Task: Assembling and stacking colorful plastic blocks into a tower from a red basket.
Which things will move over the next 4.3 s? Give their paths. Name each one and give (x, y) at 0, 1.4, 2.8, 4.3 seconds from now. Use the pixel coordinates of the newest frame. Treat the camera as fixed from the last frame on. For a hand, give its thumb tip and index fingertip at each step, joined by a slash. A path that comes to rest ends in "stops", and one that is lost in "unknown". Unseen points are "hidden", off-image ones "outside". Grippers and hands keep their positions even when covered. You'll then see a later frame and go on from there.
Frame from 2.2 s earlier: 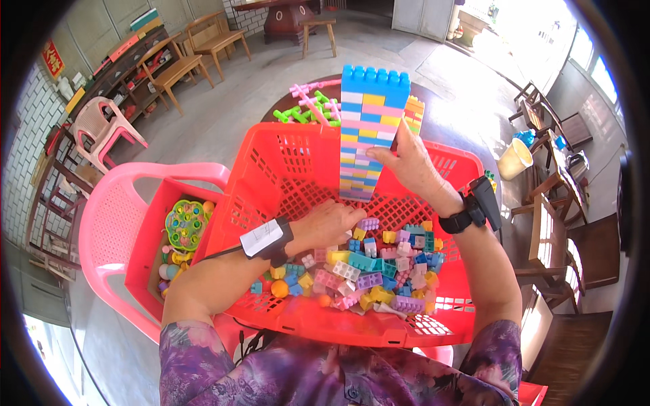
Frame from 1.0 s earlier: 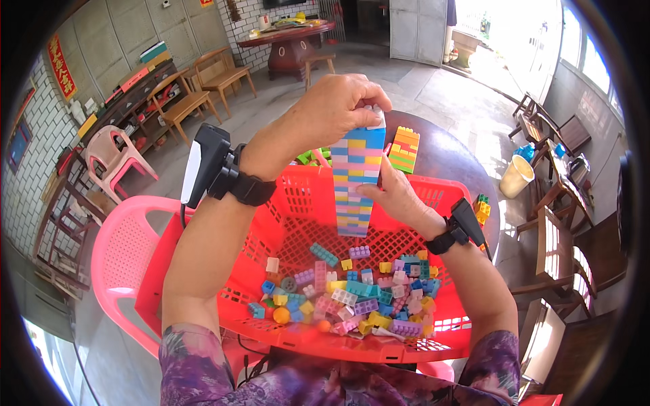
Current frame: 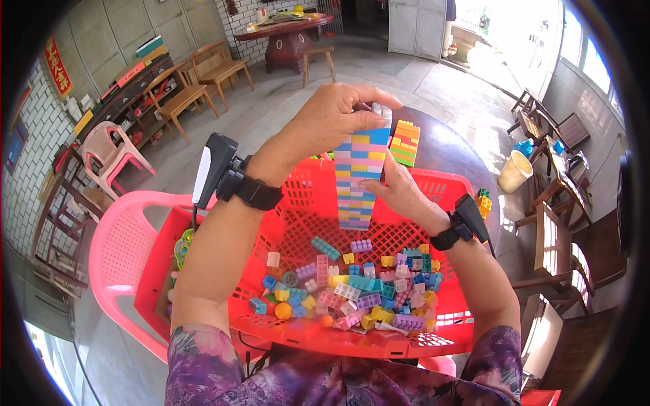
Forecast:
tall multicolored block tower: (361, 173) (358, 165) (366, 159) (362, 168)
small white block: (382, 114) (381, 95) (396, 104) (387, 110)
small yellow block: (348, 258) hidden (355, 241) (348, 103)
left hand: (382, 123)/(395, 109) (343, 265)/(354, 258) (353, 248)/(364, 237) (348, 111)/(343, 96)

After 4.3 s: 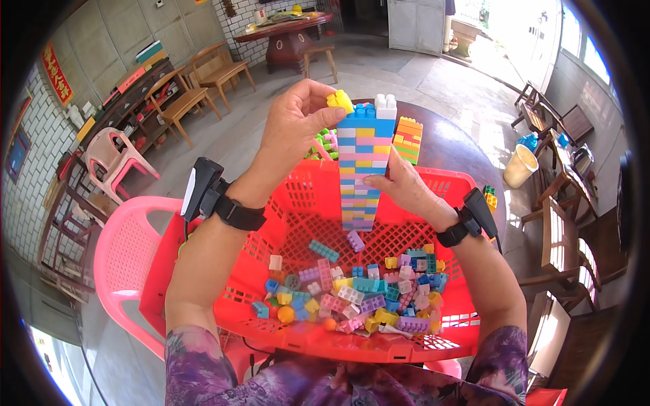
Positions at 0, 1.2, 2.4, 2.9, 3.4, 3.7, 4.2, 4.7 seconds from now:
small white block: (386, 107) (395, 105) hidden (375, 101) (375, 104) (376, 106) (369, 109) (369, 110)
small yellow block: (340, 101) (351, 103) (334, 95) (332, 102) (330, 108) (329, 111) (327, 116) (326, 123)
small blue block: (357, 271) (357, 271) (357, 271) (360, 271) (343, 105) (362, 99) (349, 92) (353, 111)
left hand: (344, 110)/(339, 95) (351, 115)/(351, 100) (352, 271)/(360, 266) (352, 273)/(364, 270) (339, 121)/(342, 91) (358, 107)/(364, 86) (348, 95)/(350, 83) (346, 116)/(356, 100)

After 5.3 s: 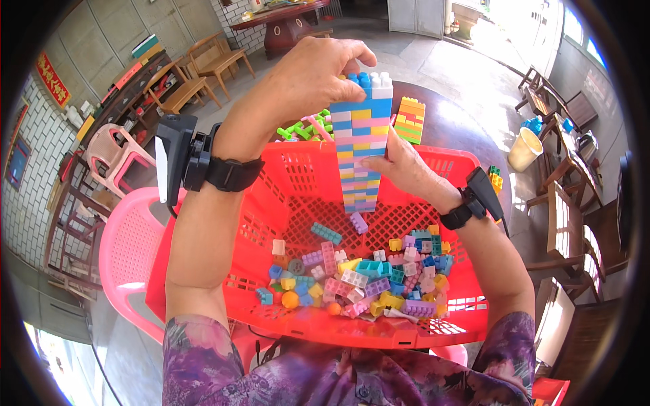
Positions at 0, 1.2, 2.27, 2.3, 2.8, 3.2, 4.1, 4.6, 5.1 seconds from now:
small white block: (382, 85) (378, 68) (381, 80) (383, 80) (381, 82) (380, 84) (391, 83) (381, 80) (369, 74)
small yellow block: hidden (331, 70) (337, 82) (338, 82) (339, 83) (337, 93) hidden hidden (321, 84)
small blue block: (361, 84) (355, 69) (359, 81) (360, 80) (360, 81) (359, 85) (371, 90) (360, 87) (345, 82)
long purple block: (359, 222) (359, 222) (357, 227) (357, 227) (332, 151) (329, 64) (352, 69) (343, 67) (331, 71)
left hand: (357, 91)/(369, 64) (317, 151)/(318, 129) (345, 228)/(361, 219) (345, 228)/(361, 218) (349, 165)/(343, 129) (339, 77)/(333, 51) (362, 113)/(367, 56) (360, 115)/(358, 57) (350, 133)/(331, 91)

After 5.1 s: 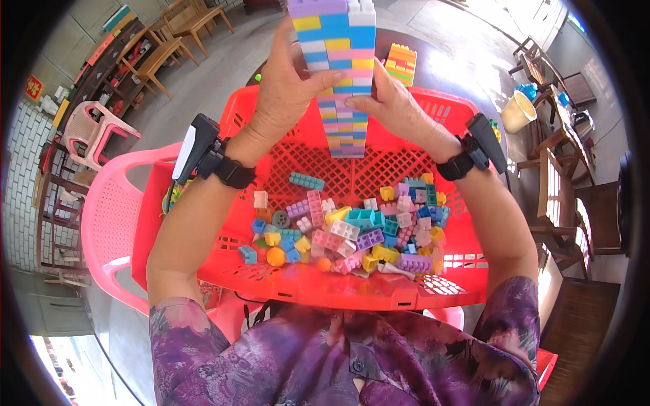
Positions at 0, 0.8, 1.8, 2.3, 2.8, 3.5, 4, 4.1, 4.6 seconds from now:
small white block: (362, 13) (354, 10) (373, 15) (377, 24) hidden hidden hidden hidden hidden
small yellow block: (307, 22) (306, 25) (326, 28) (332, 30) (332, 29) hidden hidden hidden hidden
small blue block: (334, 20) (331, 21) (350, 25) (356, 27) (357, 28) hidden hidden hidden hidden
long purple block: (318, 7) (311, 4) (330, 6) (336, 8) (337, 7) hidden hidden hidden hidden
small yellow block: (387, 193) (384, 195) outside outside outside hidden hidden hidden hidden
left hand: (340, 73)/(318, 29) (332, 90)/(319, 68) (340, 91)/(327, 70) (339, 94)/(329, 68) (340, 93)/(326, 70) (339, 82)/(325, 61) (336, 80)/(328, 55) (337, 81)/(328, 54) (330, 77)/(319, 59)
right hand: (348, 100)/(353, 72) (394, 201)/(388, 189) (403, 13)/outside (366, 9)/outside (362, 15)/outside (378, 50)/(379, 4) (426, 182)/(411, 175) (424, 182)/(414, 178) (415, 174)/(405, 167)

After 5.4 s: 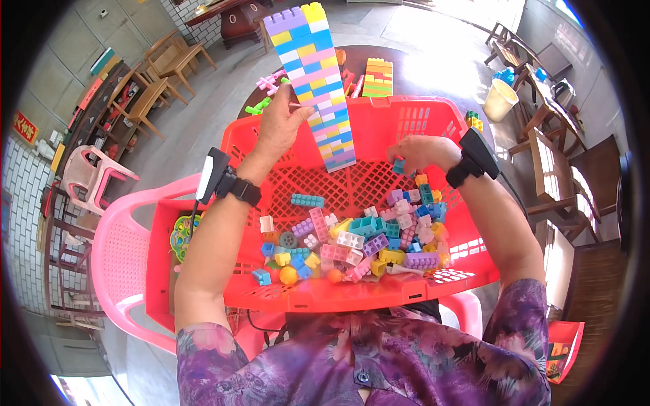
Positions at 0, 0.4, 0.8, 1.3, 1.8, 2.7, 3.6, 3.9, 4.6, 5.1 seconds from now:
tall multicolored block tower: (318, 91) (319, 97) (318, 98) (322, 95) (319, 88) (318, 87) (322, 89) (332, 91) (333, 90) (325, 93)
small yellow block: (281, 39) hidden hidden hidden (285, 36) (283, 40) (289, 41) (307, 41) hidden hidden
small blue block: (301, 32) hidden hidden hidden (304, 29) (304, 32) (309, 34) (328, 36) hidden hidden
long purple block: (285, 21) hidden hidden hidden (289, 18) (287, 20) (292, 21) (312, 23) (314, 18) (306, 21)
small yellow block: (313, 13) hidden hidden hidden (318, 9) (319, 11) (324, 12) (343, 16) (346, 16) (340, 21)
small blue block: hidden hidden hidden (384, 185) (402, 86) (386, 111) (398, 92) (395, 78) outside (328, 4)
small white block: hidden hidden hidden hidden (396, 106) (405, 130) (416, 116) (419, 101) (371, 18) (361, 28)
left hand: (313, 106)/(303, 88) (307, 103)/(300, 86) (307, 104)/(298, 86) (309, 103)/(299, 85) (313, 108)/(303, 88) (313, 110)/(305, 89) (321, 108)/(306, 83) (327, 99)/(316, 78) (341, 21)/(326, 8) (332, 25)/(314, 10)
right hand: (411, 173)/(393, 163) (398, 158)/(384, 138) (417, 202)/(412, 190) (402, 188)/(385, 181) (403, 93)/(384, 89) (387, 99)/(379, 108) (403, 81)/(392, 92) (403, 62)/(393, 78) outside outside/(331, 11)

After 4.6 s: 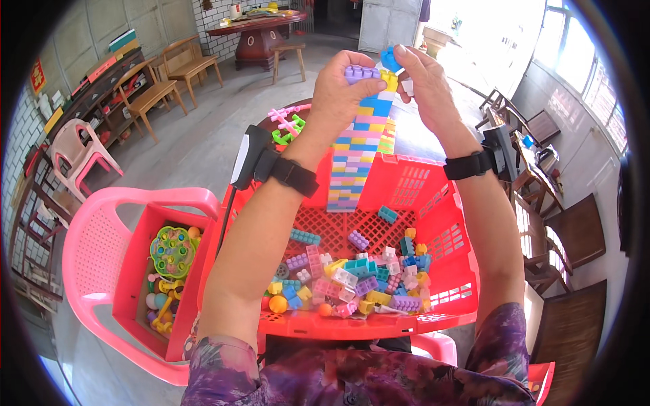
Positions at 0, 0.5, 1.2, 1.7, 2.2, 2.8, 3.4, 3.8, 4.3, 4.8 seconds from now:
long purple block: (362, 74) (354, 74) (353, 75) (386, 85) (374, 81) (376, 80) (371, 78) (370, 78) (373, 79) (376, 79)
small yellow block: (389, 80) (382, 83) (381, 85) (409, 98) (399, 93) (402, 91) (398, 89) (397, 90) (398, 89) (401, 86)
small blue block: (391, 59) (378, 65) (377, 67) (412, 82) (402, 77) stops
small white block: (408, 87) (398, 94) (397, 97) (412, 167) (382, 171) (385, 47) (380, 55) (373, 52) (356, 58) (361, 61)
left hand: (384, 84)/(373, 67) (375, 85)/(363, 66) (373, 86)/(361, 68) (394, 100)/(396, 78) (381, 102)/(382, 72) (378, 102)/(375, 81) (375, 101)/(371, 80) (375, 100)/(371, 77) (373, 100)/(371, 77) (375, 118)/(374, 93)
right hand: (397, 47)/(386, 57) (379, 58)/(375, 70) (378, 66)/(378, 69) (406, 142)/(400, 154) (371, 184)/(365, 175) (377, 67)/(376, 42) (375, 62)/(376, 54) (368, 58)/(369, 46) (355, 60)/(357, 50) (360, 69)/(362, 56)

